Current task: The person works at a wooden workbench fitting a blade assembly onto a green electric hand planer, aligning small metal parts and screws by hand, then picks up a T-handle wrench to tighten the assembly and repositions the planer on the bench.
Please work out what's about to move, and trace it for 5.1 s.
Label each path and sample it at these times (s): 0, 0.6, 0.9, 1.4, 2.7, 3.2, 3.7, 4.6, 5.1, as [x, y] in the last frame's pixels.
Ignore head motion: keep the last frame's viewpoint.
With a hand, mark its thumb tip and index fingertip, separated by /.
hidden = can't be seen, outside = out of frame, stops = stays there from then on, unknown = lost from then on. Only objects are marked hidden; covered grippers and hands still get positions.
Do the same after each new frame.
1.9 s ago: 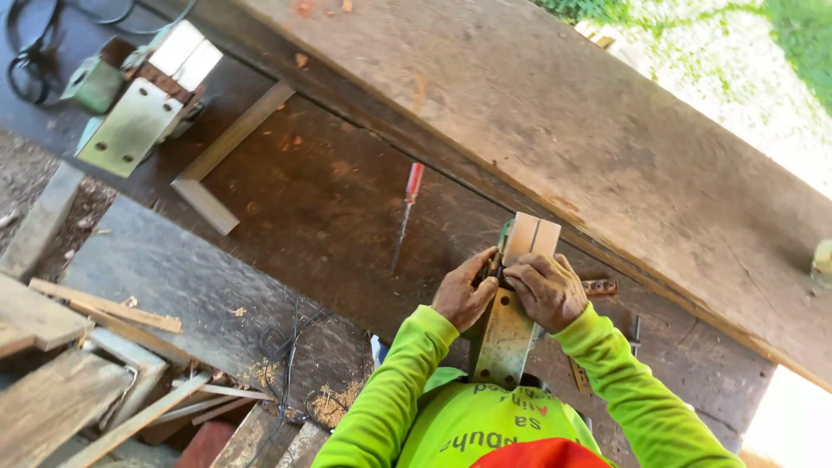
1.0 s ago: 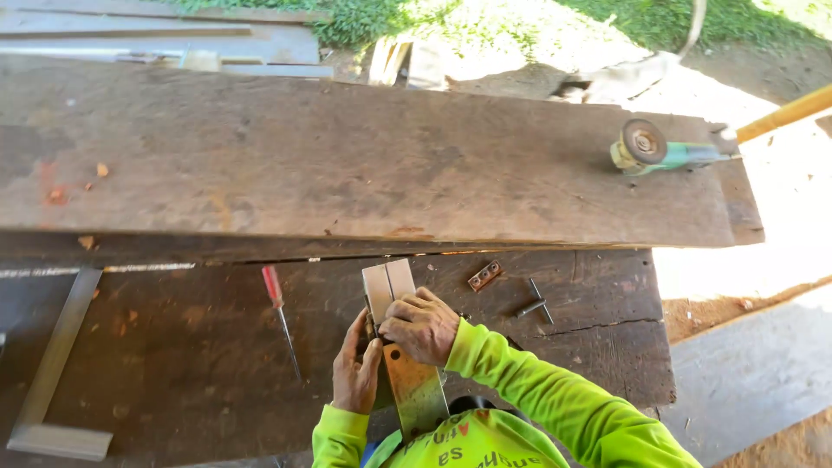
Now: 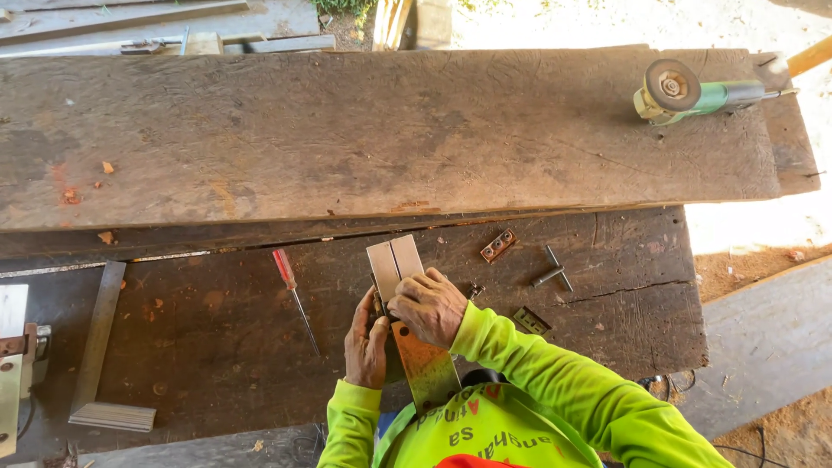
right hand: [398, 318]/[396, 311] [392, 309]/[402, 307] [499, 260]/[500, 253] [484, 287]/[487, 282] [408, 309]/[401, 300] [395, 303]/[412, 296] [400, 306]/[403, 294] [401, 308]/[409, 296] [402, 306]/[413, 298]

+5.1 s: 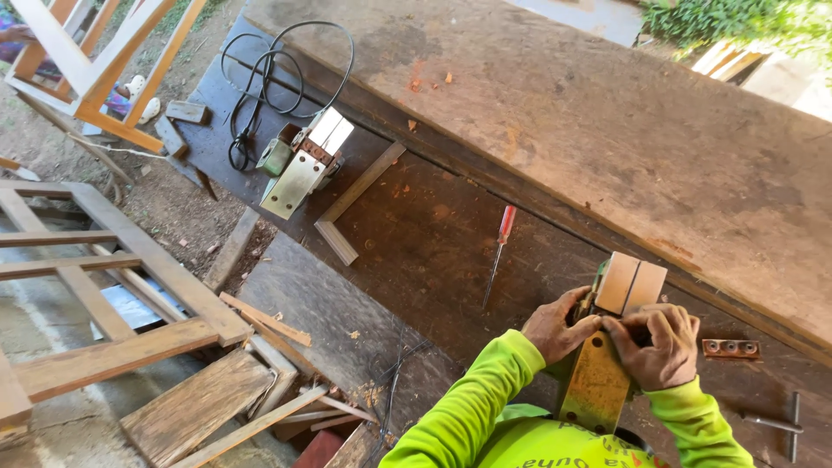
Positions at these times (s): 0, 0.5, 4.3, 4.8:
green electric hand planer: [607, 338] [604, 326] [695, 294] [695, 327]
left hand: [597, 321]/[588, 285] [584, 306]/[583, 276] unknown
right hand: [611, 323]/[629, 324] [612, 310]/[630, 314] [647, 318]/[662, 301] [649, 350]/[669, 338]

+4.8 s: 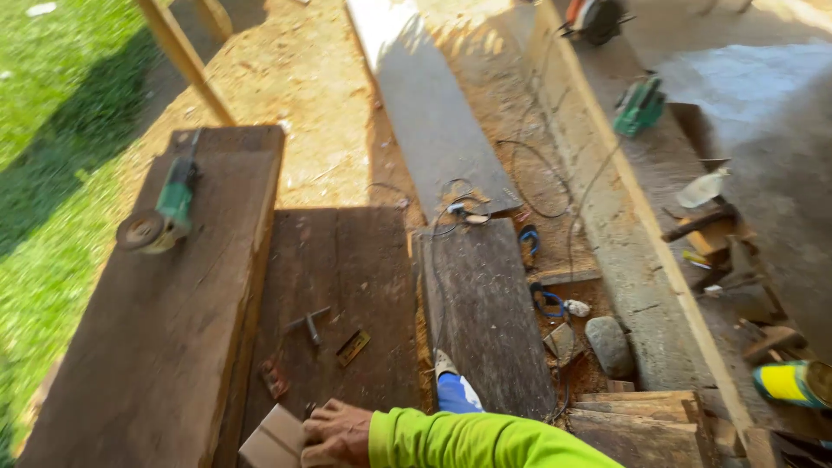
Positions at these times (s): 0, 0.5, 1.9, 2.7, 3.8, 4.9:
green electric hand planer: [283, 448] outside outside outside outside outside
metal T-handle wrench: [311, 324] [311, 324] [311, 324] [293, 378] outside outside
right hand: [323, 466]/[304, 459] outside outside [338, 381]/[335, 357] outside outside

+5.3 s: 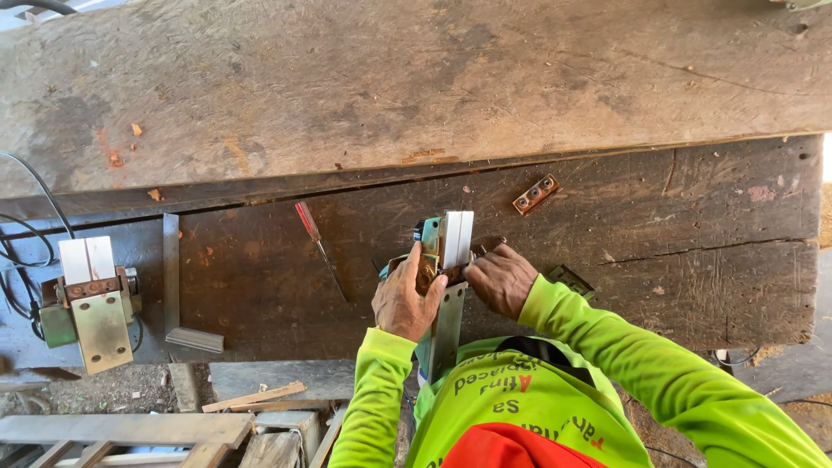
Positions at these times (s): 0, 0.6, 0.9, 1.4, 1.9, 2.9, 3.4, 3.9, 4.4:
metal T-handle wrench: [473, 269] [475, 271] [477, 262] [467, 276] [470, 267] [475, 277] [474, 280] [491, 269] [472, 280]
left hand: [443, 279]/[413, 242] [441, 277]/[416, 240] [436, 280]/[421, 241] [438, 283]/[421, 242] [443, 283]/[427, 241] [459, 284]/[455, 266] [449, 297]/[442, 256] [448, 290]/[430, 254] [446, 288]/[428, 249]
right hand: [477, 285]/[471, 277] [467, 275]/[475, 269] [473, 272]/[478, 265] [455, 285]/[452, 273] [462, 248]/[457, 268] [500, 272]/[495, 254] [467, 274]/[468, 269] [491, 272]/[488, 264] [474, 285]/[462, 273]

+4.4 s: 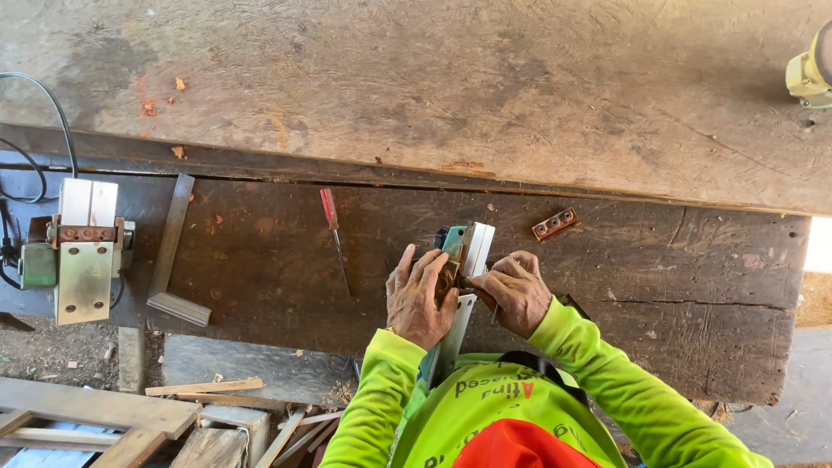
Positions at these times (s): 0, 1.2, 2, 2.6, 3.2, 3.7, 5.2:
right hand: [481, 296]/[473, 281] [475, 295]/[466, 281] [475, 296]/[470, 282] [483, 295]/[460, 284] [467, 288]/[474, 284] [472, 300]/[465, 284] [488, 293]/[493, 285]

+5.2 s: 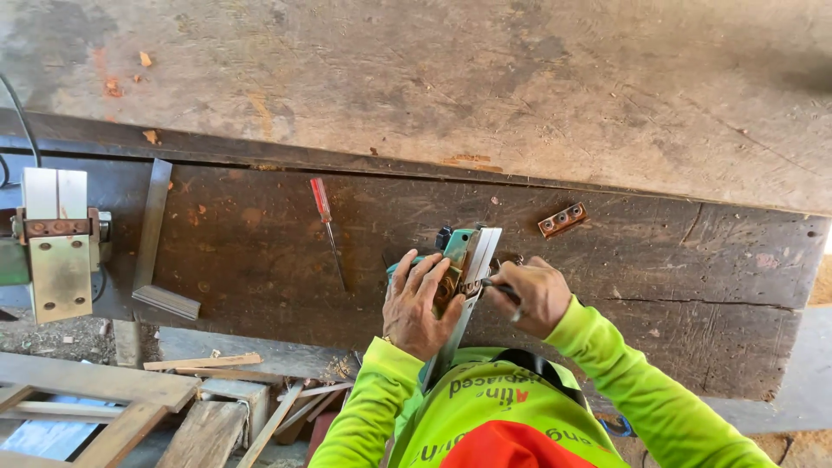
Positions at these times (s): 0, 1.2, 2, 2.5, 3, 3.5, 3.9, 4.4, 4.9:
metal T-handle wrench: [502, 286] [487, 291] [482, 285] [483, 285] [562, 272] [628, 279] [647, 285] stops
left hand: [457, 299]/[444, 259] [456, 295]/[442, 256] [454, 293]/[441, 253] [454, 290]/[442, 251] [454, 297]/[442, 250] [462, 276]/[436, 239] [468, 274]/[438, 238] [464, 276]/[436, 237] [469, 282]/[430, 247]
right hand: [493, 291]/[498, 284] [475, 292]/[478, 286] [478, 295]/[474, 284] [471, 289]/[475, 280] [547, 266]/[554, 263] [607, 286]/[627, 243] [560, 281]/[573, 256] [541, 295]/[546, 284] [592, 304]/[610, 288]

